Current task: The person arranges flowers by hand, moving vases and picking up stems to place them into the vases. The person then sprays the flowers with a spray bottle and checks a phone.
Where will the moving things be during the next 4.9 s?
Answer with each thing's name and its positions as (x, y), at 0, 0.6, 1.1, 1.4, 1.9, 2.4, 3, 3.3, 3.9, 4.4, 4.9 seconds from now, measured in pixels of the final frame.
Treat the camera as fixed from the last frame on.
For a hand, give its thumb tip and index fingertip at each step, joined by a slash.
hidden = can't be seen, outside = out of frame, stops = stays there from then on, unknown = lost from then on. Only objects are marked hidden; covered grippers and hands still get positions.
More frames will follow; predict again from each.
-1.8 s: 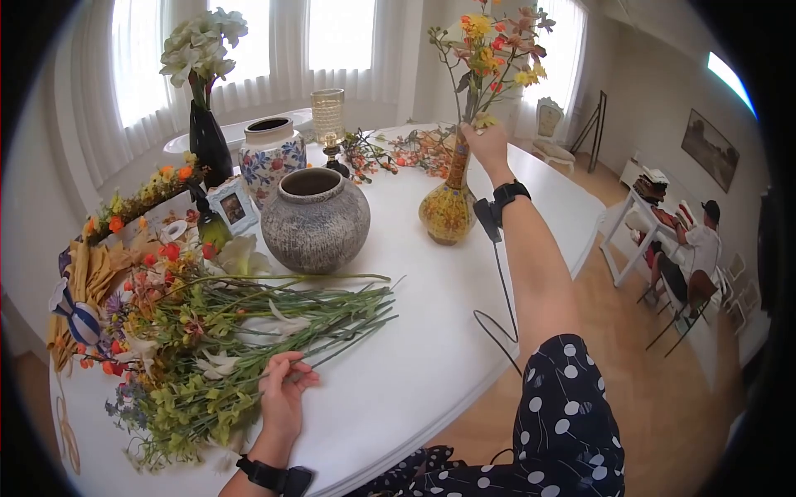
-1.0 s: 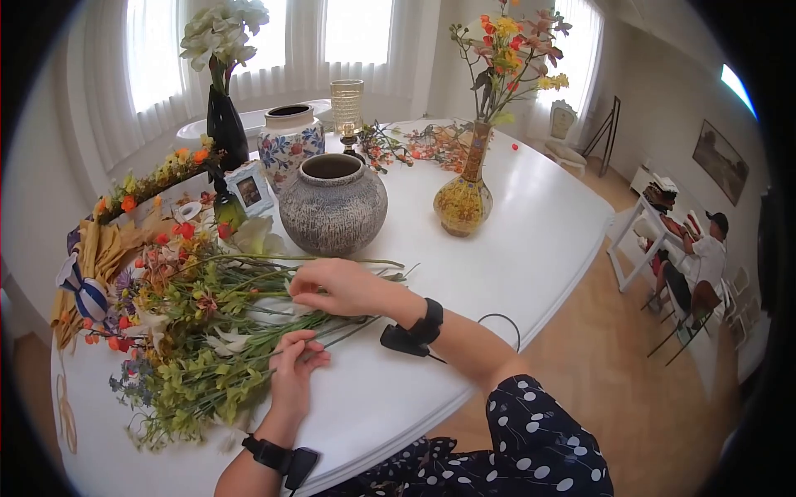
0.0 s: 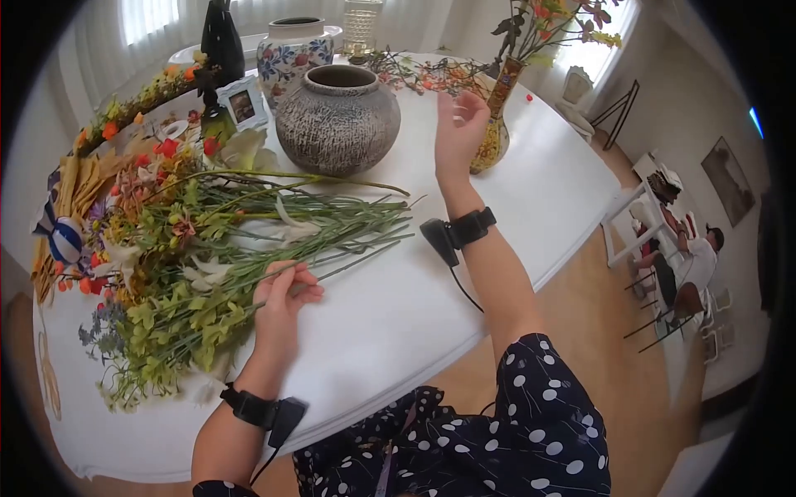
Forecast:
yellow patterned long-neck vase: (493, 134) (477, 129) (487, 139) stops
blue flower stem with green leaves: (180, 317) (180, 317) (180, 317) (180, 317) (180, 317) (180, 317) (169, 244) (169, 197) (195, 118) (297, 53) outside
white daisy stem with green leaves: (239, 317) (241, 316) (243, 316) (244, 316) (245, 315) (229, 325) (233, 323) (234, 327) (238, 337) (240, 333) (247, 335)
right hand: (437, 96)/(461, 96) (490, 84)/(520, 89) (504, 94)/(512, 89) (512, 96)/(509, 89) (512, 100)/(521, 94) (358, 176)/(353, 170) (263, 235)/(260, 233) (274, 209)/(273, 208) (275, 209)/(262, 225) (295, 172)/(290, 165) (407, 71)/(408, 78)

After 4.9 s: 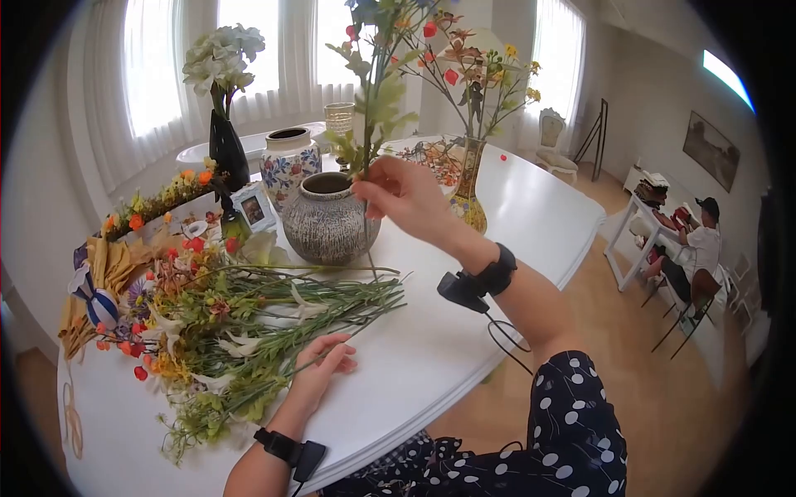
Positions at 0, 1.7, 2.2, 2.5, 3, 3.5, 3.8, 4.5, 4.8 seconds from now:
yellow patterned long-neck vase: (468, 205) (468, 205) (468, 205) (468, 205) (455, 210) stops
blue flower stem with green leaves: (373, 112) (481, 95) (474, 99) (468, 94) stops
right hand: (359, 187)/(363, 189) (467, 135)/(477, 137) (468, 133)/(486, 131) (467, 148)/(489, 147) (456, 171)/(480, 167) (358, 220)/(362, 211) (276, 332)/(273, 327) (274, 340)/(269, 334) (276, 342)/(270, 336)

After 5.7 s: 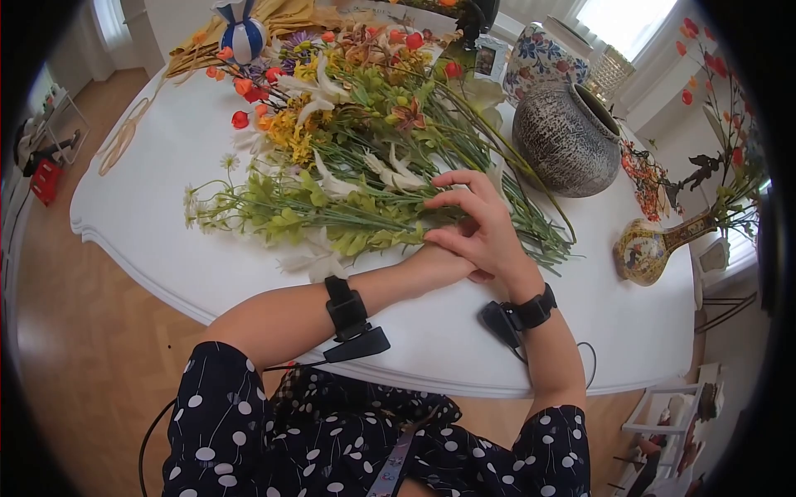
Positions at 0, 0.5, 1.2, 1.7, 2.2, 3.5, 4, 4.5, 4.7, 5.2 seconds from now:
pink orchid stem: (476, 118) (476, 118) (476, 118) (476, 118) (476, 118) (476, 118) (492, 81) (464, 122) (420, 156) (428, 79)
white daisy stem with green leaves: (346, 214) (347, 213) (351, 200) (352, 179) (375, 160) (363, 173) stops
white daisy stem with green leaves: (386, 234) (387, 236) (383, 232) (383, 225) (386, 219) (397, 209) stops
left hand: (494, 260)/(496, 237) (483, 271)/(489, 255) (488, 267)/(494, 238) (485, 257)/(493, 224) (484, 254)/(489, 231) (488, 222)/(500, 239) (486, 218)/(499, 234) stops
right hand: (430, 240)/(436, 207) (428, 255)/(434, 234) (439, 231)/(447, 227) (445, 218)/(452, 216) (447, 207)/(456, 204) (519, 182)/(522, 158) (559, 158)/(563, 136) (609, 159)/(610, 130) (575, 179)/(570, 156) (547, 168)/(542, 162)

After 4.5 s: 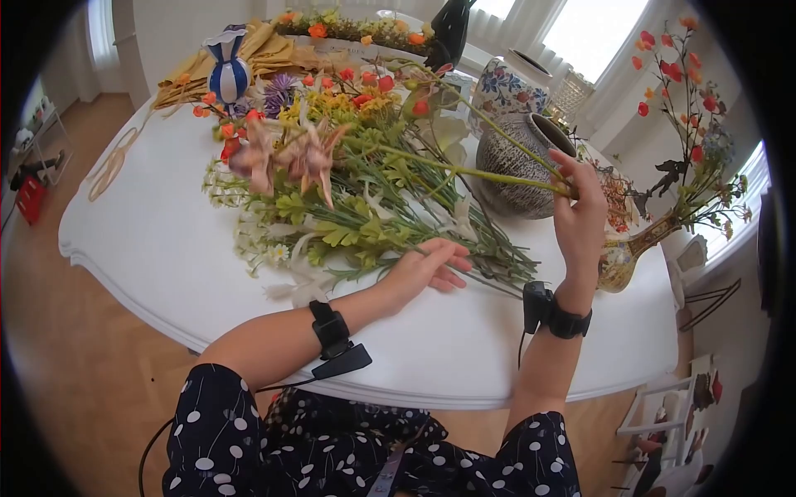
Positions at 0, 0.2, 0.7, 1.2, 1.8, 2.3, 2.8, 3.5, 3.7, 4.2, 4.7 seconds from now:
pink orchid stem: (429, 159) (392, 192) (399, 121) (540, 69) (676, 110) (642, 88) (614, 91) (621, 87) (621, 90) (625, 93) (580, 66)
right hand: (558, 180)/(557, 154) (530, 202)/(524, 182) (502, 195)/(499, 190) (556, 167)/(550, 153) (633, 156)/(625, 144) (651, 81)/(642, 75) (579, 133)/(577, 134) (555, 140)/(554, 136) (562, 140)/(560, 126) (568, 141)/(572, 133) (557, 120)/(558, 119)

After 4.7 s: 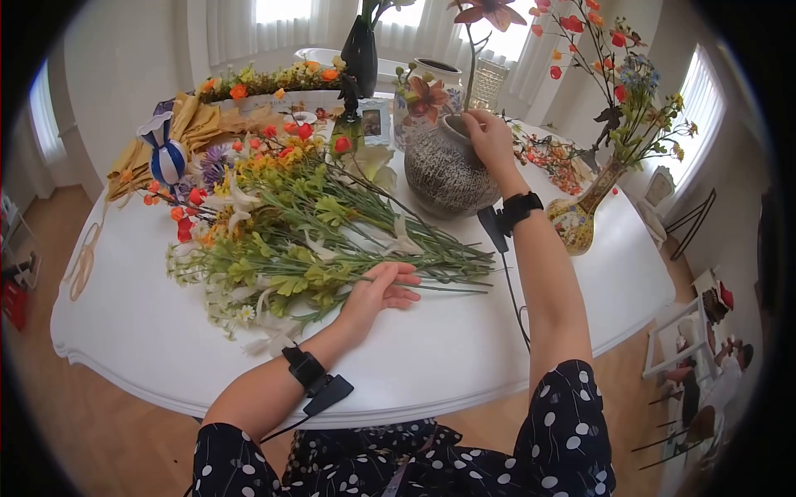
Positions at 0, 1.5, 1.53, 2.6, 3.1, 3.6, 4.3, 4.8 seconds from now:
pink orchid stem: (473, 56) (432, 22) (431, 22) (440, 39) stops
red and orange blossom branch: (330, 163) (330, 163) (330, 163) (330, 163) (322, 153) (303, 122) (352, 36) (594, 102)
white daisy stem with green leaves: (330, 280) (334, 276) (334, 276) (332, 278) (332, 277) (332, 276) (312, 280) hidden
right hand: (467, 116)/(469, 114) (467, 128)/(470, 113) (466, 129)/(470, 114) (388, 207)/(389, 195) (399, 186)/(398, 180) (407, 173)/(404, 163) (465, 152)/(468, 134) (550, 137)/(541, 122)

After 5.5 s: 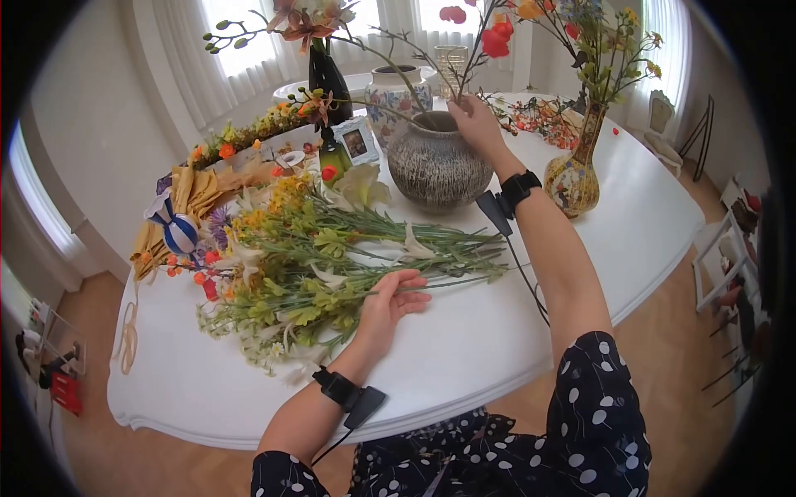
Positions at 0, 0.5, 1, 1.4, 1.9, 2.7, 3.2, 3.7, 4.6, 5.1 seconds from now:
pink orchid stem: (367, 47) (367, 47) (367, 47) (367, 47) (331, 122) (394, 23) (389, 47) (379, 47) stops
red and orange blossom branch: (470, 62) (521, 94) (384, 57) (401, 69) (406, 56) (517, 44) (460, 44) (433, 50) (446, 74) (442, 79)
white daisy stem with green leaves: hidden (342, 301) (344, 302) (366, 305) stops
right hand: (449, 103)/(457, 98) (446, 123)/(444, 122) (422, 122)/(430, 124) (422, 119)/(429, 123) (427, 116)/(434, 122) (467, 92)/(470, 104) (462, 103)/(466, 108) (440, 112)/(448, 115) (443, 118)/(446, 121) (458, 103)/(458, 105)

